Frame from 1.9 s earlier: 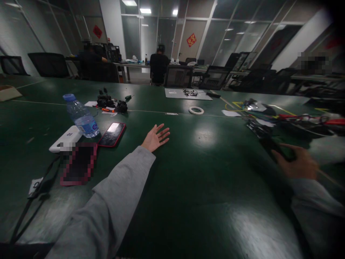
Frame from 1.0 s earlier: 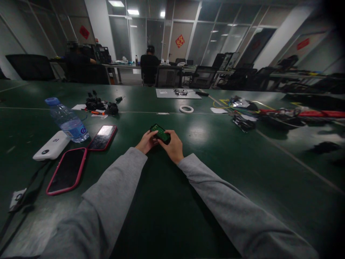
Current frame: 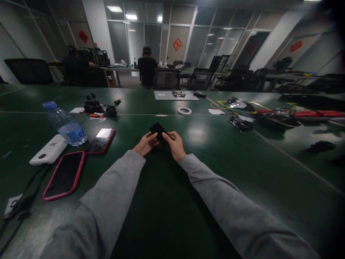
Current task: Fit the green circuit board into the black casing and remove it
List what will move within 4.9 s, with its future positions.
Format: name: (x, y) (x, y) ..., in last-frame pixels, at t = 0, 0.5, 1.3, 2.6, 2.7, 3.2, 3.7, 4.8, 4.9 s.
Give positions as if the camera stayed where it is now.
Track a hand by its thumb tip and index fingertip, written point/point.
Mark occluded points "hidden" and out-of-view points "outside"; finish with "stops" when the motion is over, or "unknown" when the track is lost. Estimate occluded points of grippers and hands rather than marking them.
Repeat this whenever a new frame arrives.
green circuit board: (159, 136) (160, 136) (159, 134) (152, 133) (152, 133) (154, 134) hidden (148, 135) (147, 135)
black casing: (159, 133) (160, 135) (158, 133) (152, 134) (153, 134) (159, 134) (156, 135) (154, 135) (158, 132)
left hand: (158, 134)/(157, 131) (159, 137)/(157, 131) (158, 136)/(154, 131) (147, 128)/(154, 130) (146, 128)/(155, 129) (150, 128)/(157, 129) (150, 129)/(158, 131) (142, 128)/(155, 129) (141, 129)/(154, 129)
right hand: (164, 134)/(167, 136) (166, 132)/(163, 136) (163, 135)/(165, 133) (161, 136)/(164, 133) (164, 132)/(164, 134) (161, 133)/(162, 131) (155, 139)/(161, 132) (155, 142)/(159, 129) (158, 140)/(163, 127)

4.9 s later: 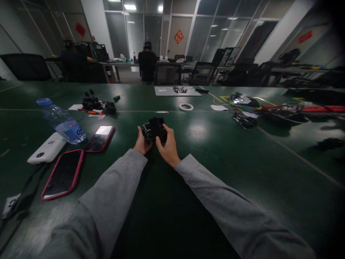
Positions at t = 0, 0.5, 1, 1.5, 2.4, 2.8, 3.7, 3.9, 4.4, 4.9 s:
left hand: (140, 126)/(154, 126) (139, 125)/(154, 125) (149, 127)/(153, 126) stops
right hand: (158, 138)/(163, 124) (160, 137)/(162, 123) (159, 141)/(160, 124) (159, 138)/(164, 122) (157, 140)/(161, 123) (157, 141)/(159, 124) (158, 138)/(164, 125) (157, 139)/(163, 125) (156, 140)/(163, 124) (165, 131)/(162, 128)

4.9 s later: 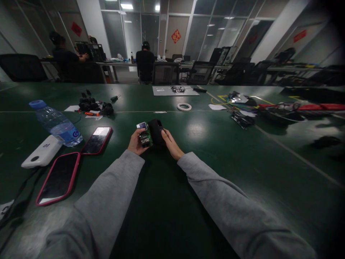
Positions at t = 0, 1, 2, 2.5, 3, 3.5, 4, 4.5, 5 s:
green circuit board: (144, 135) (145, 135) (145, 135) (143, 134) (142, 134) (143, 134) (144, 133) (147, 131) (153, 130)
black casing: (156, 132) (157, 131) (161, 131) (165, 129) (165, 132) (165, 134) (168, 132) (170, 134) (170, 134)
left hand: (146, 129)/(150, 128) (146, 129)/(152, 125) (146, 129)/(151, 125) (143, 128)/(148, 124) (144, 127)/(147, 124) (143, 127)/(146, 125) (138, 125)/(145, 127) (136, 125)/(146, 127) (142, 126)/(147, 123)
right hand: (163, 131)/(160, 128) (159, 135)/(161, 125) (159, 136)/(164, 127) (173, 129)/(169, 127) (171, 130)/(167, 131) (170, 132)/(170, 129) (169, 136)/(172, 128) (144, 142)/(146, 129) (152, 137)/(158, 126)

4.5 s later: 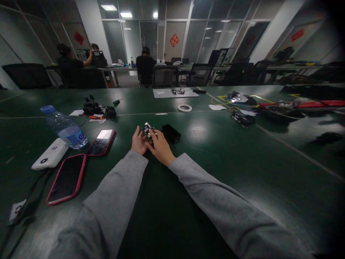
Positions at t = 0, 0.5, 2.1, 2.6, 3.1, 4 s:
green circuit board: (149, 132) (156, 131) (149, 134) (146, 133) (147, 133) (157, 128)
black casing: (171, 134) (171, 134) (209, 124) (238, 133) (281, 146) (281, 146)
right hand: (148, 143)/(149, 130) (155, 137)/(160, 127) (208, 130)/(217, 122) unknown

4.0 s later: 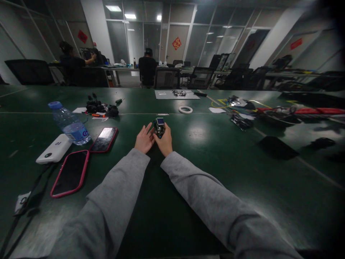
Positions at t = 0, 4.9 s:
green circuit board: (160, 127) (283, 141)
right hand: (155, 134)/(164, 123) (273, 138)/(282, 139)

